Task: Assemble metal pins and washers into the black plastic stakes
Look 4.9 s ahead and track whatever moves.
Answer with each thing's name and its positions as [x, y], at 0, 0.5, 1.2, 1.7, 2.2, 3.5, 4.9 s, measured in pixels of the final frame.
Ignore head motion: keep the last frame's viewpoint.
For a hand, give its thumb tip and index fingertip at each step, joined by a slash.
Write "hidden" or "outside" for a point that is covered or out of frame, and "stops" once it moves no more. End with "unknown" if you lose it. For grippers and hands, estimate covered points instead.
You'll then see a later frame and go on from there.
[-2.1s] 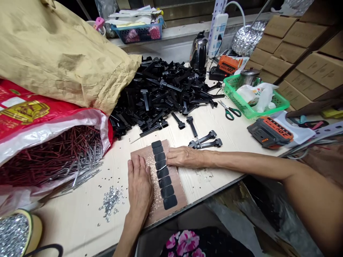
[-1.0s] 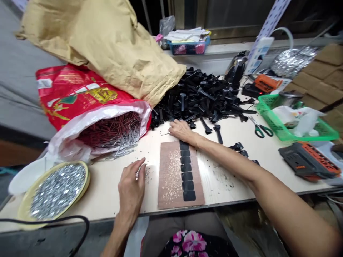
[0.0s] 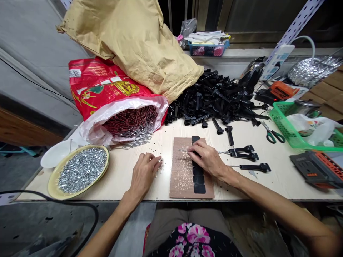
black plastic stake with pin: [204, 155] [201, 162] [201, 164] [204, 165] [208, 167] [207, 163] [219, 143]
small metal washer: hidden [163, 163] [178, 153] [182, 152] [185, 152] [187, 150] hidden
left hand: [160, 162]/[161, 158] [164, 161]/[163, 162] [177, 154]/[174, 152] [184, 151]/[180, 148] [186, 153]/[183, 150] [187, 149]/[184, 145] [189, 155]/[188, 145]
right hand: [191, 153]/[188, 152] [188, 160]/[184, 159] [188, 158]/[183, 155] [193, 157]/[189, 156] [195, 158]/[191, 157] [194, 153]/[193, 157] [210, 143]/[208, 146]

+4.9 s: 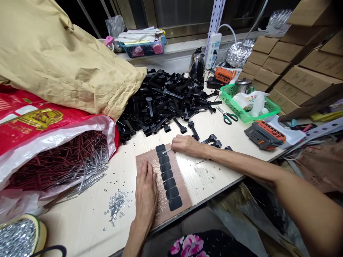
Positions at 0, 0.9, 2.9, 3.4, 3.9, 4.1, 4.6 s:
black plastic stake with pin: [224, 150] hidden [263, 190] hidden hidden hidden hidden
black plastic stake: [180, 125] [180, 125] [180, 125] [177, 123] [137, 144] hidden hidden
bunch of black plastic stakes: hidden hidden hidden hidden hidden [139, 145] [125, 149]
left hand: [156, 174]/[153, 162] [156, 173]/[153, 162] [156, 171]/[151, 159] [157, 163]/[155, 149] [146, 139]/[151, 142] [151, 139]/[156, 140] [135, 143]/[135, 140]
right hand: [175, 151]/[175, 154] [180, 151]/[181, 156] [277, 194]/[273, 191] [179, 127]/[178, 124] [160, 124]/[158, 126] [159, 134]/[161, 131] [149, 107]/[149, 106]

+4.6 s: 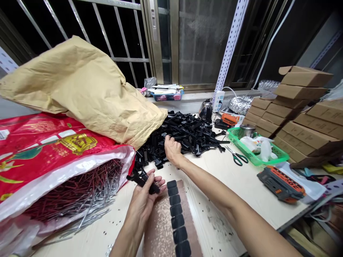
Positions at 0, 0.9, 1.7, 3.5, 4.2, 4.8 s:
bunch of black plastic stakes: [144, 181] [120, 208] outside outside outside outside
left hand: [154, 175]/[154, 172] [138, 203]/[135, 195] [97, 254]/[95, 240] outside/[86, 250] outside/[90, 241] outside/[75, 243]
right hand: [169, 141]/[169, 140] [157, 165]/[157, 161] [107, 189]/[115, 194] [131, 186]/[131, 188] [50, 252]/[56, 235] [119, 198]/[116, 197]

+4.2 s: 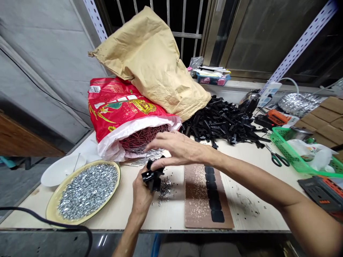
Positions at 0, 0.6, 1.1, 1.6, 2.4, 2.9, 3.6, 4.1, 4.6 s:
bunch of black plastic stakes: [153, 176] [138, 170] [152, 167] [140, 176] [154, 166] [136, 165] [152, 160] [152, 158] [151, 158]
thin metal pin: hidden hidden hidden hidden hidden hidden [170, 130] [159, 136] [169, 140]
left hand: [159, 176]/[157, 167] [156, 170]/[152, 163] [167, 169]/[161, 160] [160, 169]/[155, 161] [167, 168]/[160, 171] [152, 164]/[145, 157] [166, 160]/[163, 161] [166, 161]/[161, 161] [163, 162]/[159, 164]
right hand: [155, 157]/[153, 150] [167, 151]/[164, 150] [163, 150]/[162, 150] [165, 146]/[166, 146] [148, 156]/[149, 156] [165, 146]/[165, 148] [175, 134]/[173, 137] [174, 131]/[172, 132] [178, 135]/[181, 137]

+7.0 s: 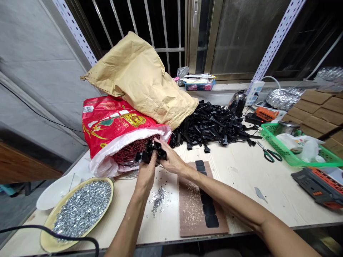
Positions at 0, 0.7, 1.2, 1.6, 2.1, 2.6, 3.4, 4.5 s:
bunch of black plastic stakes: [152, 153] [172, 145] [197, 148] [197, 152] stops
black plastic stake with pin: hidden hidden hidden hidden [213, 165] [210, 179] [210, 185] [217, 186]
small metal washer: hidden hidden hidden hidden hidden [171, 195] [182, 179] [190, 177]
left hand: [156, 151]/[152, 145] [178, 154]/[175, 141] [192, 152]/[196, 138] [217, 174]/[226, 158] [158, 181]/[157, 181] [170, 200]/[172, 197] [181, 181]/[179, 180] [192, 177]/[189, 177]
right hand: [158, 159]/[152, 145] [172, 139]/[165, 145] [210, 141]/[208, 141] unknown

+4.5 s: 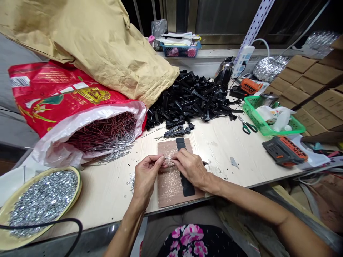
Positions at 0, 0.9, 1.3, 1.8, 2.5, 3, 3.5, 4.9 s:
black plastic stake with pin: [192, 163] [201, 159] [207, 150] [205, 140] [212, 139] [214, 150] [214, 147] [218, 148]
small metal washer: [163, 158] [172, 155] hidden hidden hidden hidden hidden hidden
left hand: [165, 158]/[163, 158] [173, 154]/[171, 154] [165, 153]/[166, 150] [171, 165]/[170, 153] [179, 176]/[184, 159] [180, 174]/[184, 158] [179, 174]/[183, 159] [147, 187]/[149, 184]
right hand: [173, 161]/[172, 160] [182, 157]/[179, 158] [186, 150]/[185, 149] [191, 149]/[190, 151] [196, 152]/[192, 155] [199, 162]/[199, 166] [194, 152]/[193, 153] [175, 156]/[170, 155]

